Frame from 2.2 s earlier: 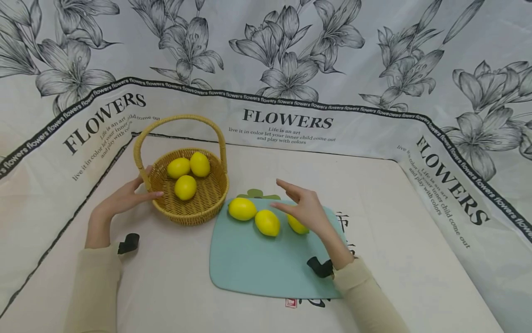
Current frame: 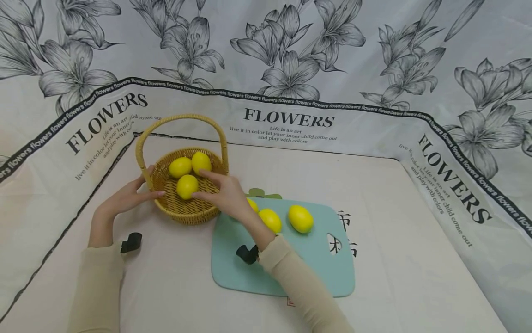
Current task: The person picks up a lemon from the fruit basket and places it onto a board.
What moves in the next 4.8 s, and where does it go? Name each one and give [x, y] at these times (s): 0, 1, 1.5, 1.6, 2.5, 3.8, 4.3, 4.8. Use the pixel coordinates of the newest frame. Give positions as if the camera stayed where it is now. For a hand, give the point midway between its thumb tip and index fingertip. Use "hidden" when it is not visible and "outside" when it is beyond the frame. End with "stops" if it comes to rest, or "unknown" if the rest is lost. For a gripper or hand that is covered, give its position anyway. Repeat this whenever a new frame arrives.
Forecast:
yellow lemon: [187, 187] [187, 187] [187, 186] [186, 186] [187, 187] [189, 185] [195, 187] [202, 197]
right hand: [204, 183] [191, 181] [190, 179] [190, 179] [192, 182] [195, 181] [201, 182] [207, 192]

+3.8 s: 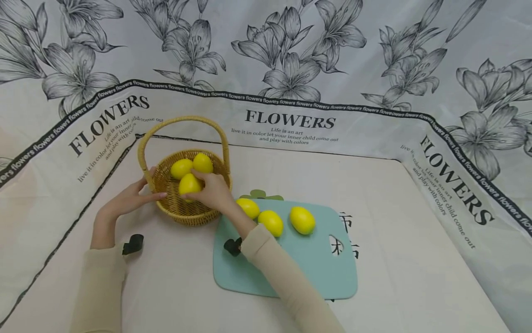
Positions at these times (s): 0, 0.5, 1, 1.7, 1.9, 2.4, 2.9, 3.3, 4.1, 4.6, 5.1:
yellow lemon: [190, 187] [197, 189] [203, 199] [217, 214] [221, 220] [233, 234] [237, 240] [239, 239] [243, 236] stops
right hand: [196, 182] [203, 184] [209, 194] [223, 210] [228, 216] [239, 231] [242, 236] [242, 236] [244, 234] [244, 232] [241, 226]

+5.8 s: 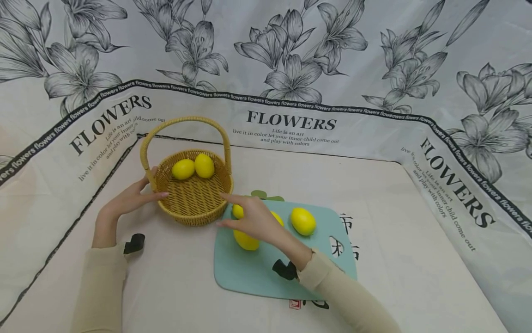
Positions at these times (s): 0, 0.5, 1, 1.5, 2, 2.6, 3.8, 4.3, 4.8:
right hand: [227, 209] [210, 199] [197, 191] [190, 182] [194, 169] [197, 154] [205, 156] [209, 165] [211, 168]

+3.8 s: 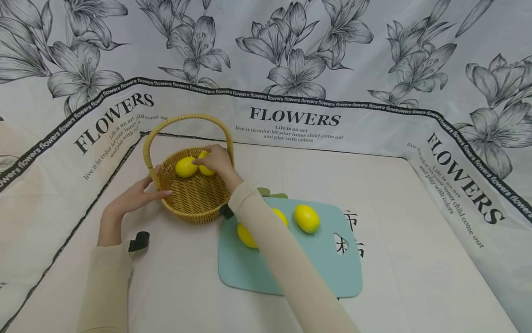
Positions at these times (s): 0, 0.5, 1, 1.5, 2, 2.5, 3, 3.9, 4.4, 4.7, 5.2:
yellow lemon: [206, 163] [206, 168] [207, 170] [203, 169] [197, 167] [197, 170] [202, 174] [223, 190] [237, 198] [244, 203] [254, 211]
right hand: [208, 154] [212, 162] [214, 166] [209, 166] [203, 162] [202, 165] [208, 170] [230, 185] [244, 193] [251, 199] [262, 206]

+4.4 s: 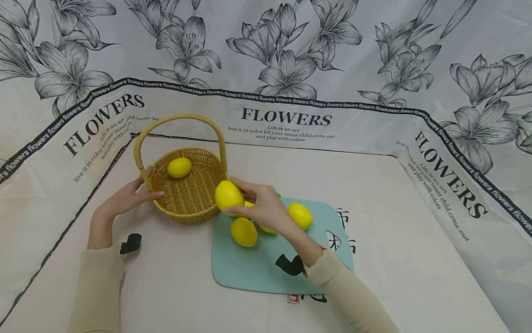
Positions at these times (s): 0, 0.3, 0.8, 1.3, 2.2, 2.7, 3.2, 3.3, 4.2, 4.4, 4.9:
yellow lemon: [229, 198] [237, 203] [246, 210] [260, 220] [274, 247] [276, 253] stops
right hand: [236, 193] [243, 199] [254, 206] [267, 216] [281, 241] [282, 248] [285, 247] [285, 247] [282, 227] [276, 222] [262, 207]

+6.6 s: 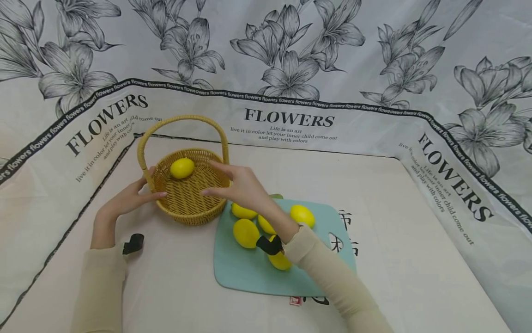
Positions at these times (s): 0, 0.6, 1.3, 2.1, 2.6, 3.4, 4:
right hand: [214, 177] [199, 169] [184, 164] [178, 157] [182, 156] [186, 155] [188, 158]

